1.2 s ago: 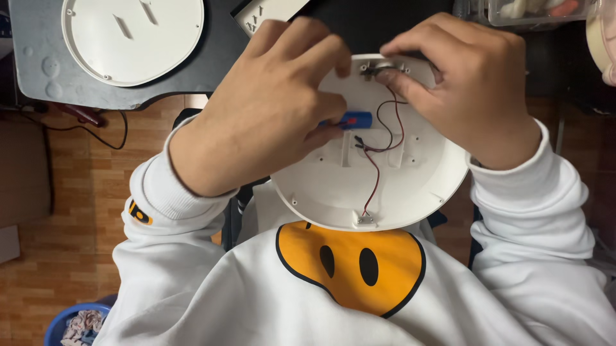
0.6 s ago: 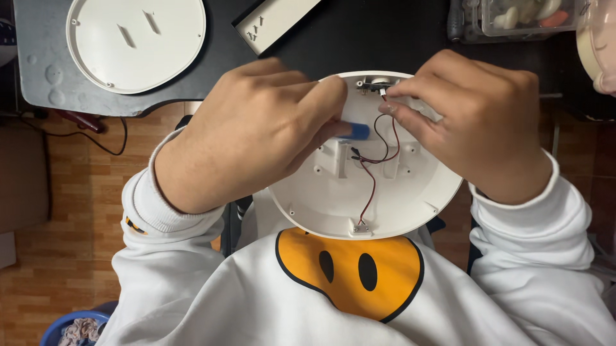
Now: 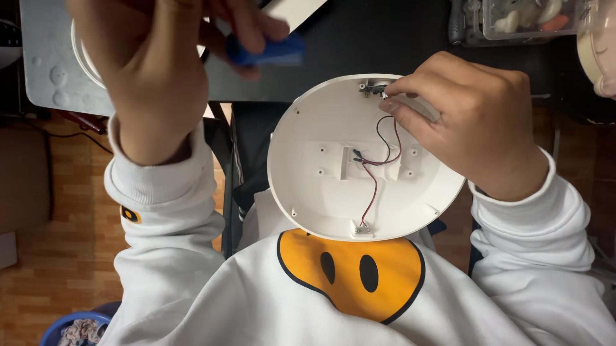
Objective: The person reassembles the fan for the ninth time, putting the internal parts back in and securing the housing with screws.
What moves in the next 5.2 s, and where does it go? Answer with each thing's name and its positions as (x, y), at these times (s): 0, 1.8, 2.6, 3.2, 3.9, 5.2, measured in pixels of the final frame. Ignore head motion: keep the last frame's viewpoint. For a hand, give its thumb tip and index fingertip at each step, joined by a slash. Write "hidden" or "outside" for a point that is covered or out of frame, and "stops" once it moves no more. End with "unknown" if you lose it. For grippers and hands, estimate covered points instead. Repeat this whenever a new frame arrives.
blue cylindrical battery: (266, 50) hidden (433, 2) stops
small control circuit board: (375, 89) (375, 80) (375, 80) (375, 80) (372, 79) (382, 127)
left hand: outside/(228, 16) (336, 124)/(329, 125) (337, 125)/(325, 124) (338, 122)/(338, 122) (341, 123)/(330, 122) (337, 109)/(330, 126)
right hand: (389, 95)/(393, 89) (428, 6)/(426, 4) (407, 128)/(422, 131) (396, 112)/(400, 89) (393, 83)/(400, 82) (407, 123)/(416, 124)

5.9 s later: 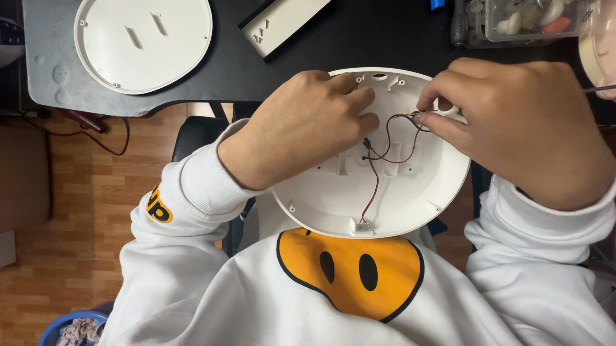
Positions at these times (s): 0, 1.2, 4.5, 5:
small control circuit board: (418, 115) (435, 38) hidden hidden
left hand: (341, 111)/(341, 131) (390, 75)/(387, 70) (345, 105)/(325, 97) (343, 102)/(324, 98)
right hand: (429, 107)/(436, 107) (417, 65)/(418, 55) unknown

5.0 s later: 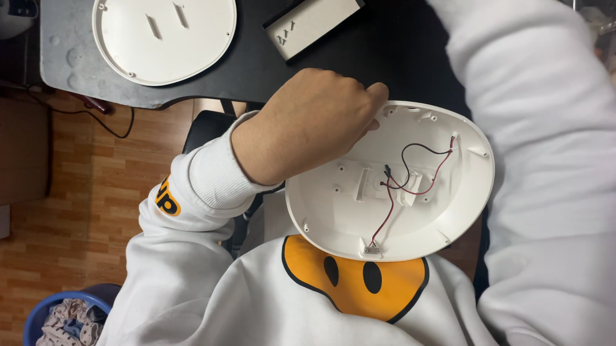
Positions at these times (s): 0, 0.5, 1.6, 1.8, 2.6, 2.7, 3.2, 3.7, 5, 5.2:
white oval fan housing with wires: (390, 180) (389, 176) (389, 164) (389, 151) (395, 123) (397, 124) (393, 126) (394, 127) (395, 130) (395, 135)
red and black screwdriver: hidden hidden (607, 133) (607, 133) (607, 133) (607, 133) (581, 169) (498, 229) (463, 236) (452, 228)
left hand: (372, 117)/(353, 111) (374, 116)/(359, 98) (372, 94)/(354, 84) (367, 77)/(355, 65) (401, 57)/(387, 51) (402, 115)/(385, 105) (384, 225)/(381, 187) (383, 227)/(376, 193) (389, 237)/(378, 196) (387, 239)/(381, 204)

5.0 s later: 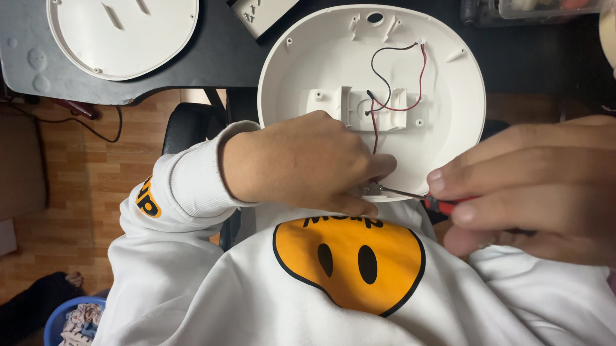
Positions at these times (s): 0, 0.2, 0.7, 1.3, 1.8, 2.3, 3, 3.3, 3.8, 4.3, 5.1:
red and black screwdriver: (442, 205) (427, 198) (448, 209) (446, 194) (458, 206) (474, 204) (446, 205) (455, 210) (456, 200) (447, 200) (449, 188)
right hand: (433, 235)/(457, 211) (433, 228)/(432, 195) (456, 235)/(434, 223) (451, 225)/(458, 201) (460, 242)/(469, 239) (529, 250)/(514, 254) (441, 238)/(463, 217) (432, 239)/(478, 206) (456, 227)/(482, 206) (485, 250)/(464, 212) (465, 227)/(473, 179)

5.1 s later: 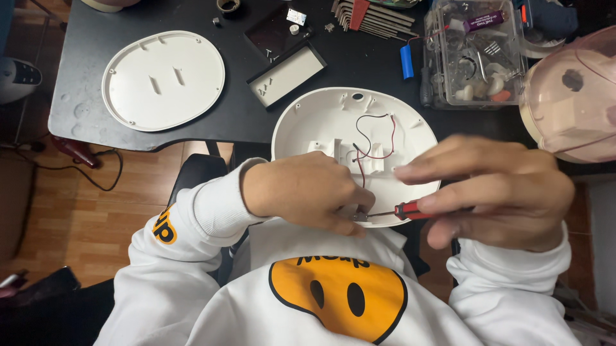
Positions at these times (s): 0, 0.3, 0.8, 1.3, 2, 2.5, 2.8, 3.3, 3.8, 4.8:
red and black screwdriver: (412, 210) (412, 206) (419, 205) (420, 201) (415, 200) (419, 202) (425, 201) (418, 192) (419, 197) (422, 209)
left hand: (361, 236)/(355, 215) (360, 239)/(352, 216) (360, 240)/(352, 216) (361, 235)/(353, 215) (361, 237)/(354, 216) (362, 235)/(355, 214) (361, 236)/(353, 215) (361, 235)/(353, 214) (362, 240)/(352, 213) (366, 218)/(371, 219)
right hand: (425, 237)/(425, 199) (423, 220)/(429, 200) (415, 232)/(441, 207) (408, 235)/(446, 195) (406, 232)/(441, 193) (410, 232)/(441, 199) (415, 224)/(452, 187) (412, 210)/(435, 184) (411, 221)/(442, 187) (411, 234)/(443, 203)

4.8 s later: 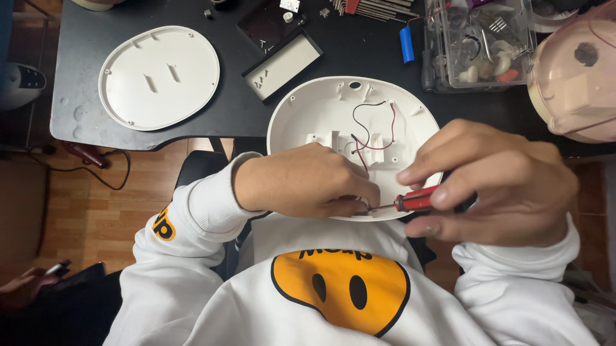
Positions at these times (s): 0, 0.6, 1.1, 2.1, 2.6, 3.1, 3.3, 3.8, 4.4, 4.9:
red and black screwdriver: (418, 200) (457, 200) (468, 195) (456, 192) (452, 191) (456, 189) (462, 194) (424, 207) (421, 203) (414, 212)
left hand: (364, 209)/(370, 210) (364, 211)/(363, 212) (361, 200)/(344, 205) (359, 211)/(349, 220) (359, 205)/(349, 220) (359, 209)/(351, 220) (358, 211)/(352, 218) (358, 213)/(343, 208) stops
right hand: (407, 226)/(439, 193) (471, 215)/(514, 211) (489, 207)/(533, 209) (469, 207)/(492, 210) (467, 208)/(500, 199) (469, 203)/(478, 206) (476, 206)/(503, 205) (450, 231)/(452, 211) (439, 225)/(448, 207) (431, 236)/(433, 220)

